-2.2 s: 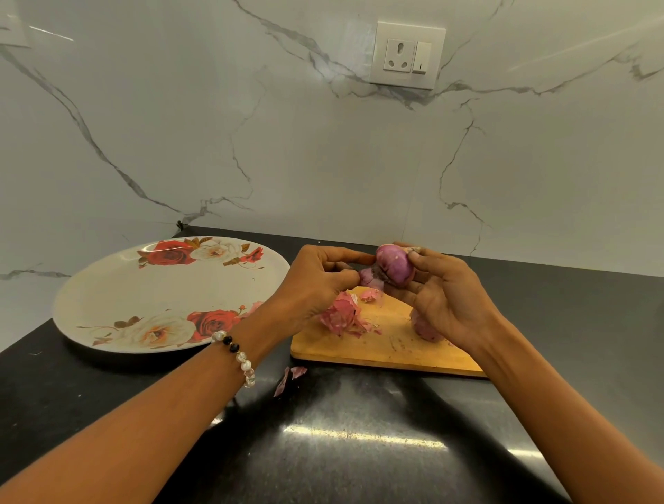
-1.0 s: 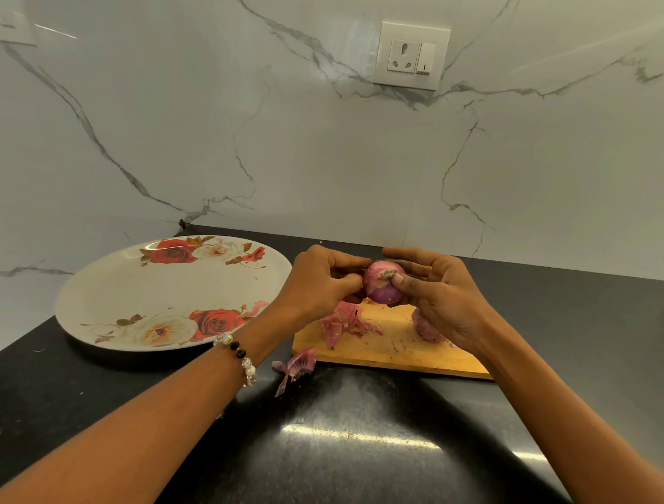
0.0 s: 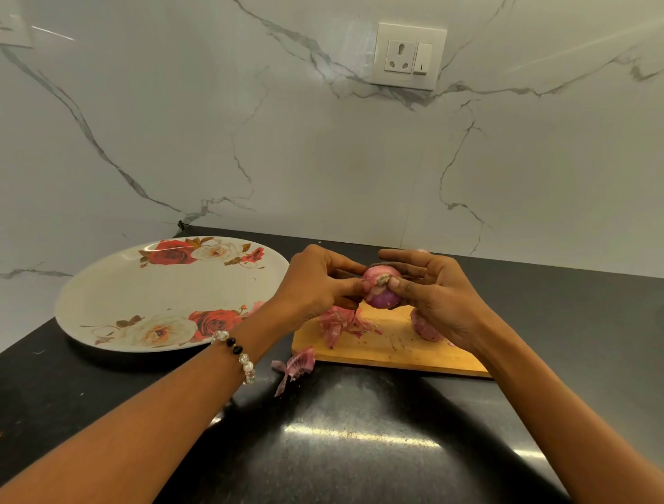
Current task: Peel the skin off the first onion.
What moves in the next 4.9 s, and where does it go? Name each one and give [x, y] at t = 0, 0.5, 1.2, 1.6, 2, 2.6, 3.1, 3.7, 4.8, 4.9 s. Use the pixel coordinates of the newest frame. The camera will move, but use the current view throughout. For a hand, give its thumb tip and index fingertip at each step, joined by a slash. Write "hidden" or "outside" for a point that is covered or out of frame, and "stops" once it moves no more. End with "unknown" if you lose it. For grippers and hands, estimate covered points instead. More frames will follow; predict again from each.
left hand: [368, 287]/[367, 271] [353, 276]/[358, 268] [371, 285]/[375, 266] [354, 281]/[364, 267] [346, 268]/[352, 262] [365, 261]/[366, 248] [367, 269]/[371, 250] [352, 269]/[357, 263] [370, 281]/[369, 257] [369, 279]/[367, 258]
right hand: [387, 283]/[380, 254] [400, 271]/[388, 248] [387, 285]/[376, 253] [384, 288]/[375, 253] [393, 277]/[381, 245] [395, 274]/[391, 236] [389, 293]/[385, 251] [385, 299]/[382, 246] [387, 299]/[378, 248] [382, 299]/[377, 251]

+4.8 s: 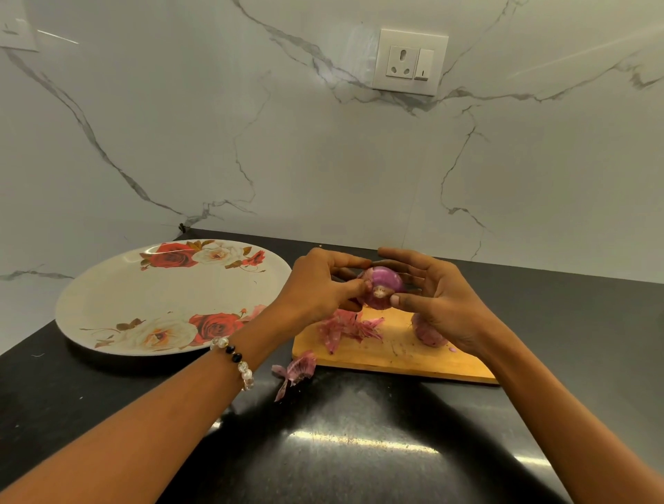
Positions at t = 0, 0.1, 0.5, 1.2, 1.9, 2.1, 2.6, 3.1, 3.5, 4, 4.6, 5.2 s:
red onion: [382, 287] [380, 285] [384, 285] [381, 288] [380, 289] [382, 283] [382, 281] [383, 276] [394, 271] [385, 283] [382, 285] [393, 268]
left hand: [371, 286]/[370, 261] [370, 283]/[368, 262] [350, 280]/[355, 270] [367, 279]/[369, 261] [360, 277]/[367, 259] [351, 264]/[357, 253] [363, 274]/[360, 274] [353, 269]/[352, 279] [344, 272]/[341, 274] [369, 283]/[370, 266] [355, 278]/[361, 272] [360, 274]/[362, 263]
right hand: [388, 303]/[379, 252] [383, 304]/[378, 255] [388, 303]/[382, 264] [382, 305]/[374, 265] [382, 301]/[374, 261] [385, 298]/[380, 257] [375, 294]/[377, 253] [384, 291]/[381, 247] [400, 283]/[392, 240] [389, 298]/[378, 252] [388, 298]/[377, 251] [406, 276]/[393, 243]

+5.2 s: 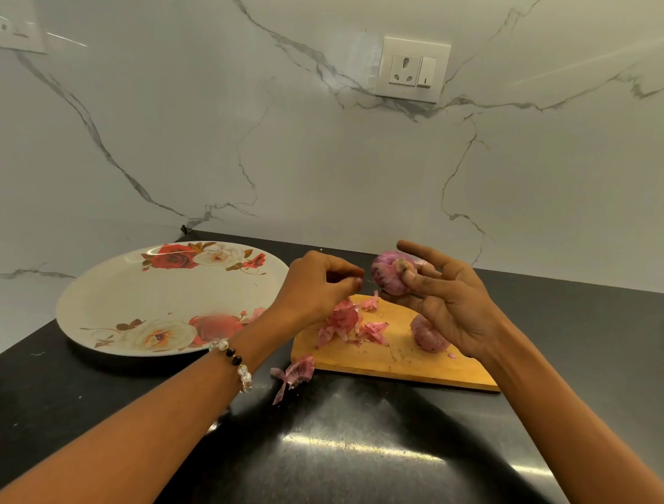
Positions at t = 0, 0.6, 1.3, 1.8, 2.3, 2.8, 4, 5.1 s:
red onion: [393, 273] [384, 284] [387, 278] [385, 284] [383, 290] [393, 276] [379, 289] [398, 268]
left hand: [360, 278]/[362, 267] [375, 281]/[374, 278] [361, 278]/[365, 262] [377, 277]/[374, 267] [370, 276]/[368, 274] [352, 276]/[363, 273] [362, 293]/[370, 277] [351, 289]/[354, 274]
right hand: [405, 281]/[393, 248] [384, 302]/[380, 264] [395, 291]/[386, 266] [390, 289]/[378, 275] [385, 292]/[376, 281] [402, 275]/[388, 272] [383, 295]/[375, 272] [412, 267]/[393, 252]

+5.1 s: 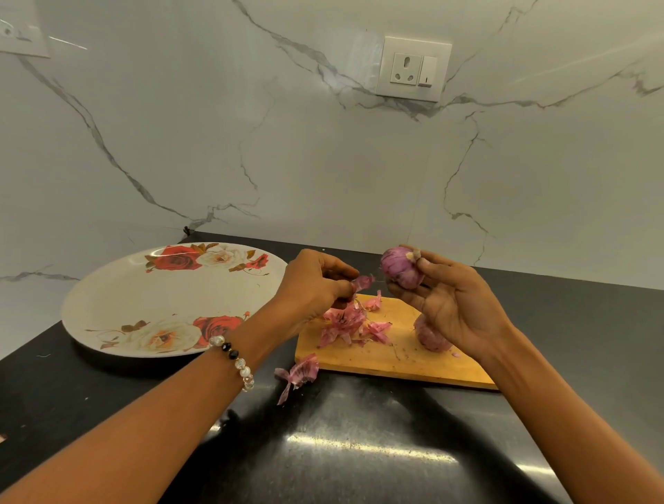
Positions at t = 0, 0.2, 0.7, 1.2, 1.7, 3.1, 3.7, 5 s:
red onion: [402, 267] [401, 272] [393, 278] [388, 285] [397, 272] [396, 281] [389, 283] [386, 286]
left hand: [354, 288]/[357, 274] [369, 282]/[368, 268] [388, 280]/[388, 261] [379, 284]/[378, 279] [367, 273]/[367, 274] [349, 281]/[365, 274] [386, 276]/[380, 254] [380, 278]/[378, 264]
right hand: [416, 266]/[396, 252] [413, 273]/[392, 255] [400, 274]/[389, 267] [396, 281]/[389, 269] [412, 265]/[399, 263] [405, 268]/[391, 266] [395, 278]/[387, 264] [395, 280]/[386, 270]

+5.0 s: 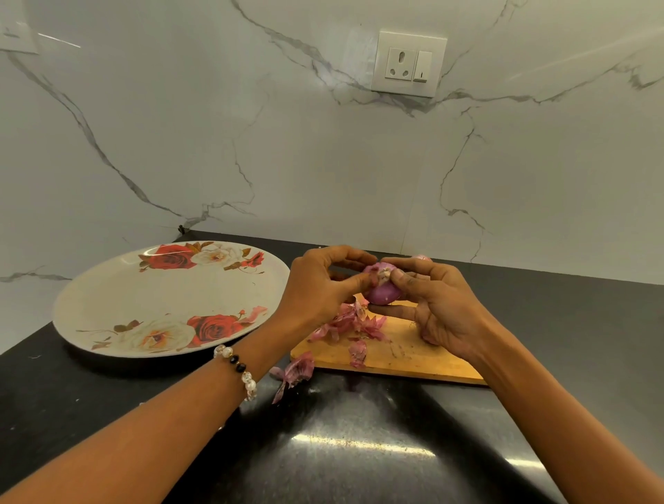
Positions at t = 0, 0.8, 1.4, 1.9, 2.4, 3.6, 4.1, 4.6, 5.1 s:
left hand: [376, 275]/[374, 261] [371, 273]/[373, 265] [373, 275]/[372, 261] [369, 277]/[371, 271] [368, 271]/[368, 264] [372, 274]/[377, 264] [362, 274]/[361, 272] [364, 272]/[368, 270] [375, 280]/[369, 271]
right hand: [391, 277]/[381, 266] [386, 278]/[381, 266] [389, 275]/[383, 267] [384, 278]/[384, 262] [387, 275]/[380, 267] [391, 273]/[378, 273] [370, 298]/[369, 268] [386, 289]/[377, 271] [388, 285]/[375, 271]

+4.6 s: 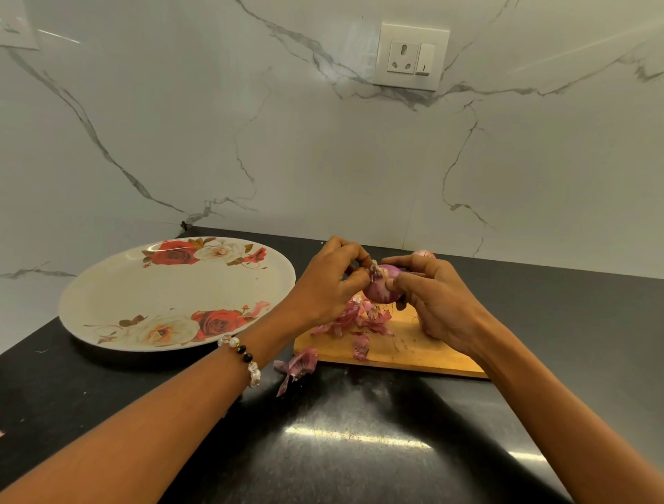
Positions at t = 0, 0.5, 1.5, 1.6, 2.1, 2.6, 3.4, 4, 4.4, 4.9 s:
red onion: [383, 284] [383, 285] [381, 284] [381, 283] [382, 281] [391, 272] [409, 261] [384, 275] [382, 275] [378, 269]
left hand: [366, 266]/[370, 265] [378, 275]/[371, 266] [376, 271]/[370, 261] [372, 270]/[367, 261] [371, 269]/[372, 252] [366, 269]/[374, 255] [354, 288]/[368, 275] [375, 265]/[372, 255] [372, 269]/[368, 263] [355, 253]/[355, 253]
right hand: [388, 283]/[379, 266] [391, 280]/[377, 266] [388, 274]/[381, 263] [385, 275]/[381, 262] [387, 272]/[382, 259] [400, 266]/[389, 260] [422, 255]/[414, 251] [392, 270]/[384, 253] [388, 270]/[384, 251] [386, 268]/[383, 248]

